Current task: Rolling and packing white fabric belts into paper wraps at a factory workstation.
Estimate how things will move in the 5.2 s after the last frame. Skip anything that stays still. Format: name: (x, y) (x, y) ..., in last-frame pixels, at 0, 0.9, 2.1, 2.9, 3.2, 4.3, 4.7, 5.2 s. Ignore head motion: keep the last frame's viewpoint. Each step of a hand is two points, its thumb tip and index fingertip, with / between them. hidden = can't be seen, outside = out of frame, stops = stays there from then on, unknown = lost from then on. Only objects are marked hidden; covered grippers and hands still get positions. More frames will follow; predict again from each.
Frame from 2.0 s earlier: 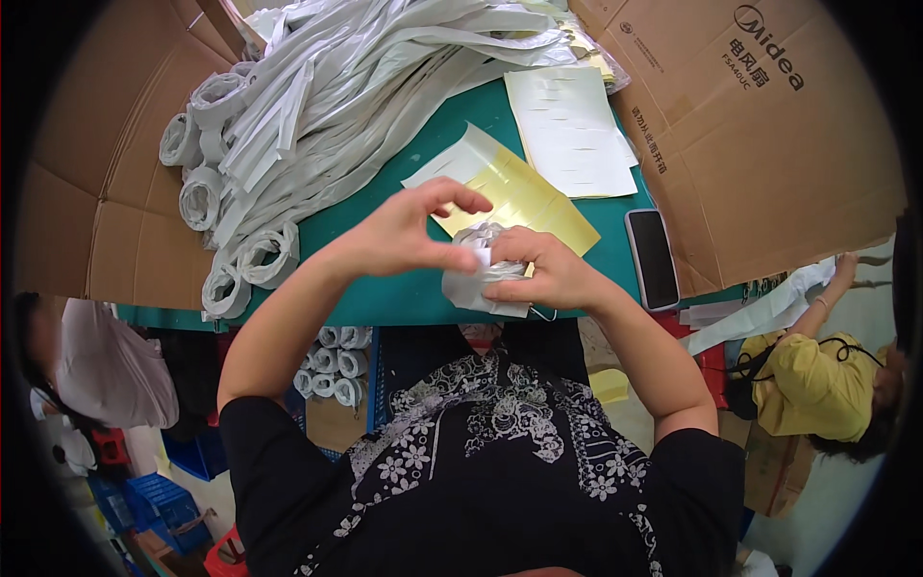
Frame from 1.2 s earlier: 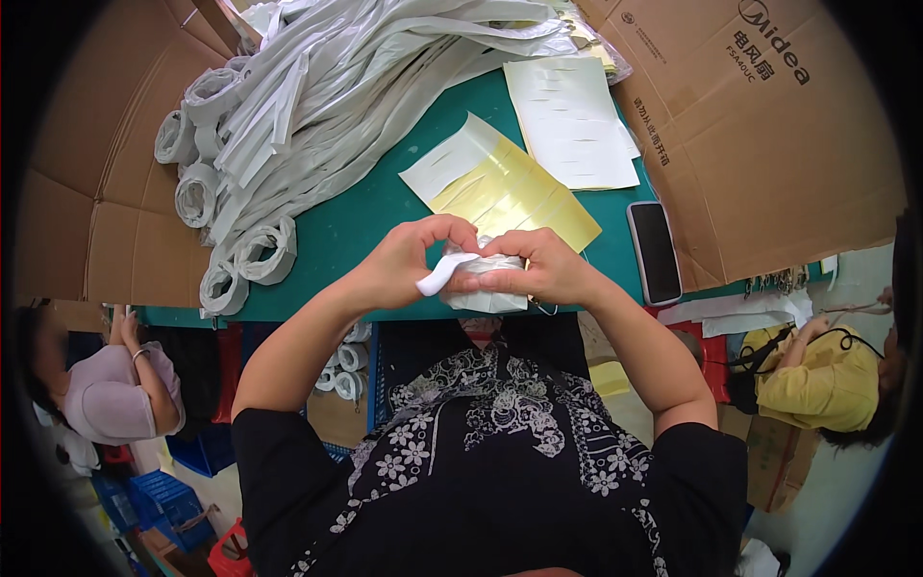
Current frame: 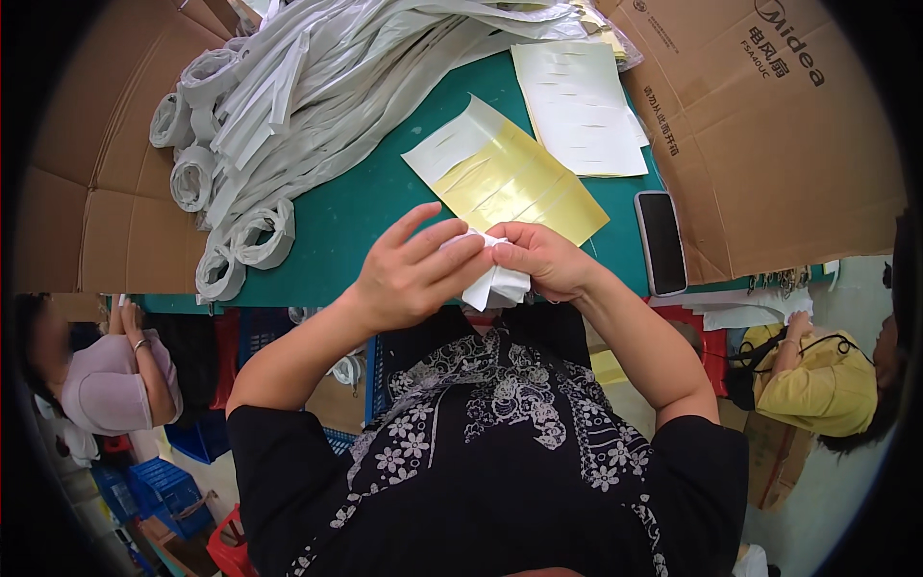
white paper-wrapped belt: (498, 274) (454, 271) (201, 240) stops
white paper-wrapped belt: hidden hidden hidden (498, 100) (508, 163) (505, 186) (499, 186) (491, 186)
yellow sticker backing sheet: (505, 180) (505, 180) (485, 173) (614, 116) stops
left hand: (460, 274)/(487, 249) (441, 281)/(439, 248) (406, 206)/(396, 175) (505, 56)/(503, 68) (509, 74)/(496, 90) (444, 325)/(443, 290) (407, 328)/(406, 317) (418, 326)/(422, 321)
right hand: (493, 243)/(476, 252) (457, 247)/(443, 252) (506, 130)/(513, 127) (487, 126)/(476, 127) (507, 141)/(492, 132) (500, 180)/(485, 178) (501, 171)/(495, 161) (494, 166)/(485, 164)

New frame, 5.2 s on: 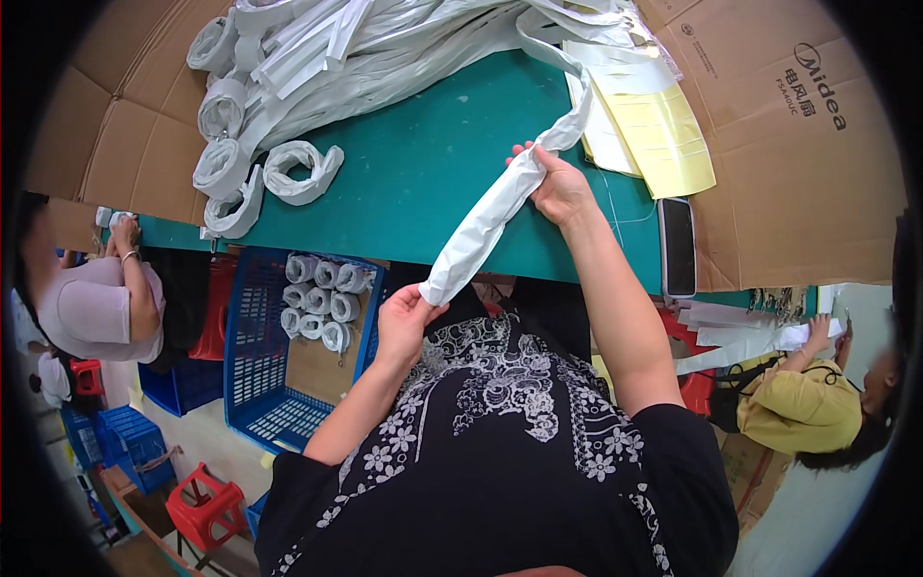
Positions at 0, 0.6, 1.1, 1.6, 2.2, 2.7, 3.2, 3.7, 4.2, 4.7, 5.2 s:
white paper-wrapped belt: (531, 164) (522, 162) (497, 164) (463, 189) (537, 103) (532, 116) (554, 157) (557, 163) (538, 205) (561, 209) (547, 203)
left hand: (434, 290)/(438, 287) (419, 323)/(418, 308) (422, 312)/(429, 292) (334, 410)/(338, 393) (398, 264)/(401, 253) (515, 193)/(523, 207) (511, 276)/(538, 269) (524, 232)/(526, 242) (527, 198)/(536, 215) (527, 240)/(548, 215) (544, 210)/(545, 214)
right hand: (536, 147)/(526, 144) (519, 143)/(511, 145) (508, 125)/(497, 120) (545, 55)/(533, 52) outside (555, 155)/(550, 175) (553, 176)/(535, 181) (550, 173)/(532, 174) (552, 217)/(523, 217) (557, 209)/(538, 206) (560, 211)/(555, 179)

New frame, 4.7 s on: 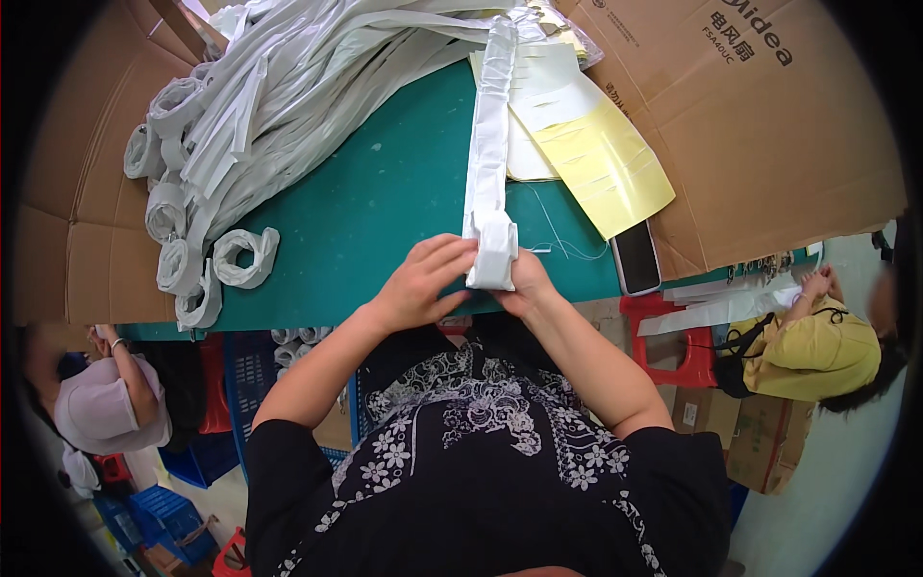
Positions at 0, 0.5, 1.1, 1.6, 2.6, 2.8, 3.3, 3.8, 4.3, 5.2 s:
white paper-wrapped belt: (490, 238) (474, 235) (481, 231) (461, 240) (470, 218) (506, 224) (624, 126) (615, 133) (612, 134) (494, 233)
white sticker strip: hidden hidden hidden hidden hidden hidden hidden (567, 106) (512, 63) (484, 285)
left hand: (460, 280)/(473, 251) (470, 246)/(475, 247) (478, 281)/(486, 262) (466, 224)/(475, 237) (453, 210)/(471, 192) (470, 201)/(493, 205) (564, 133)/(560, 126) (550, 121)/(554, 107) (500, 43)/(506, 48) (464, 278)/(439, 274)
right hand: (490, 237)/(471, 238) (488, 241)/(480, 207) (481, 212)/(463, 196) (473, 246)/(447, 205) (480, 260)/(493, 218) (513, 257)/(519, 228) (631, 140)/(626, 128) (624, 146)/(619, 134) (619, 143)/(613, 133) (505, 258)/(503, 236)

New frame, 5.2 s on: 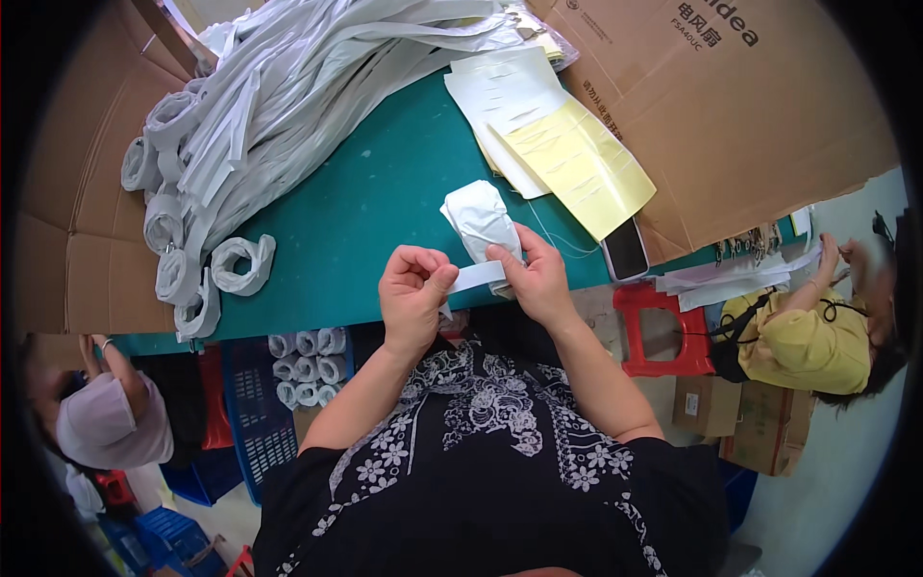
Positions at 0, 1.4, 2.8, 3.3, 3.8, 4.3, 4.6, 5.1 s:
white paper-wrapped belt: (482, 226) (459, 235) (513, 224) (483, 240) (477, 248) (462, 247) (465, 265) (478, 299)
white sticker strip: (475, 276) (434, 263) (513, 238) (481, 256) (484, 263) (471, 265) (469, 304) (477, 318)
left hand: (455, 268)/(431, 267) (446, 261)/(431, 250) (429, 269)/(436, 252) (477, 280)/(470, 266) (480, 270)/(481, 280) (458, 288)/(467, 288) (456, 308)/(477, 298) (463, 332)/(487, 323)
right hand: (493, 249)/(490, 230) (481, 258)/(477, 239) (505, 279)/(517, 258) (500, 284)/(500, 271) (499, 287)/(500, 272) (492, 284)/(487, 271) (488, 289)/(485, 270) (491, 311)/(484, 302)

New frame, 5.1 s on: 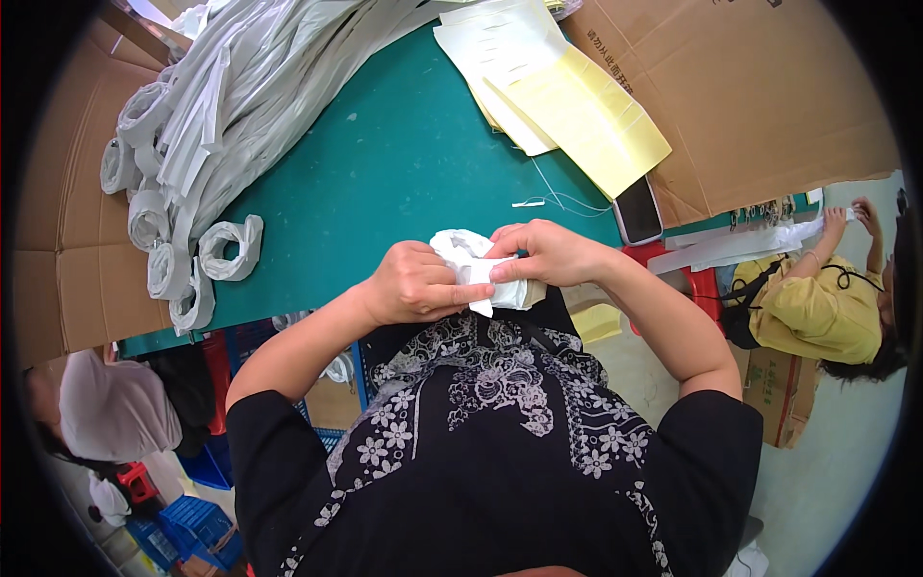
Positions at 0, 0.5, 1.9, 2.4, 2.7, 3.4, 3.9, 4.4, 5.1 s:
white paper-wrapped belt: (480, 267) (484, 229) (432, 216) (128, 233) (149, 241) stops
white paper-wrapped belt: hidden hidden hidden hidden hidden hidden (424, 77) (452, 166) (408, 174)
white sticker strip: (480, 287) (479, 256) hidden hidden hidden hidden hidden hidden hidden
left hand: (465, 302)/(491, 294) (461, 315)/(466, 271) (449, 263)/(453, 246) (136, 273)/(127, 265) (160, 262)/(153, 244) (303, 122)/(300, 120) (440, 12)/(424, 17) (424, 266)/(455, 242) (410, 333)/(406, 324)
right hand: (495, 278)/(487, 268) (498, 240)/(497, 242) (453, 256)/(442, 227) (402, 244)/(394, 227) (399, 132)/(401, 128) (368, 154)/(371, 157) (406, 101)/(404, 95) (461, 191)/(441, 190) (418, 183)/(394, 189)

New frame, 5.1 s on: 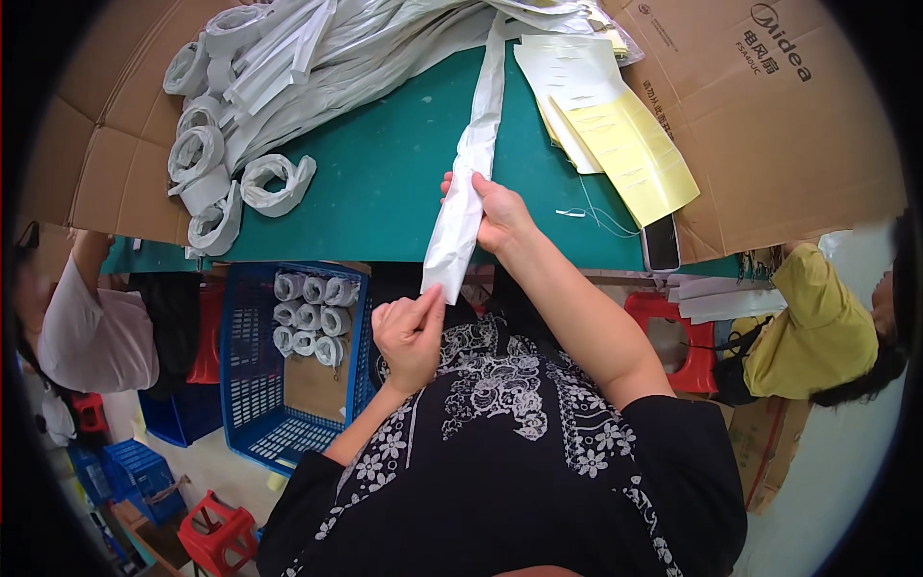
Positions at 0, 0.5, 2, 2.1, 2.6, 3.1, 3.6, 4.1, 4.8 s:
white paper-wrapped belt: (473, 159) (462, 162) (490, 172) (489, 175) (479, 173) (366, 217) (391, 306) (352, 325) (540, 72)
left hand: (439, 304)/(439, 293) (416, 291)/(425, 296) (447, 365)/(444, 354) (423, 306)/(429, 282) (452, 319)/(468, 309) (226, 530)/(210, 525) (229, 305)/(255, 304) (114, 431)/(114, 445) (519, 179)/(540, 169)
right hand: (475, 173)/(450, 173) (464, 170)/(444, 169) (488, 163)/(476, 167) (491, 168)/(479, 171) (479, 118)/(466, 121) (492, 62)/(477, 63) (549, 7)/(544, 29) (400, 244)/(381, 249) (602, 4)/(604, 33)

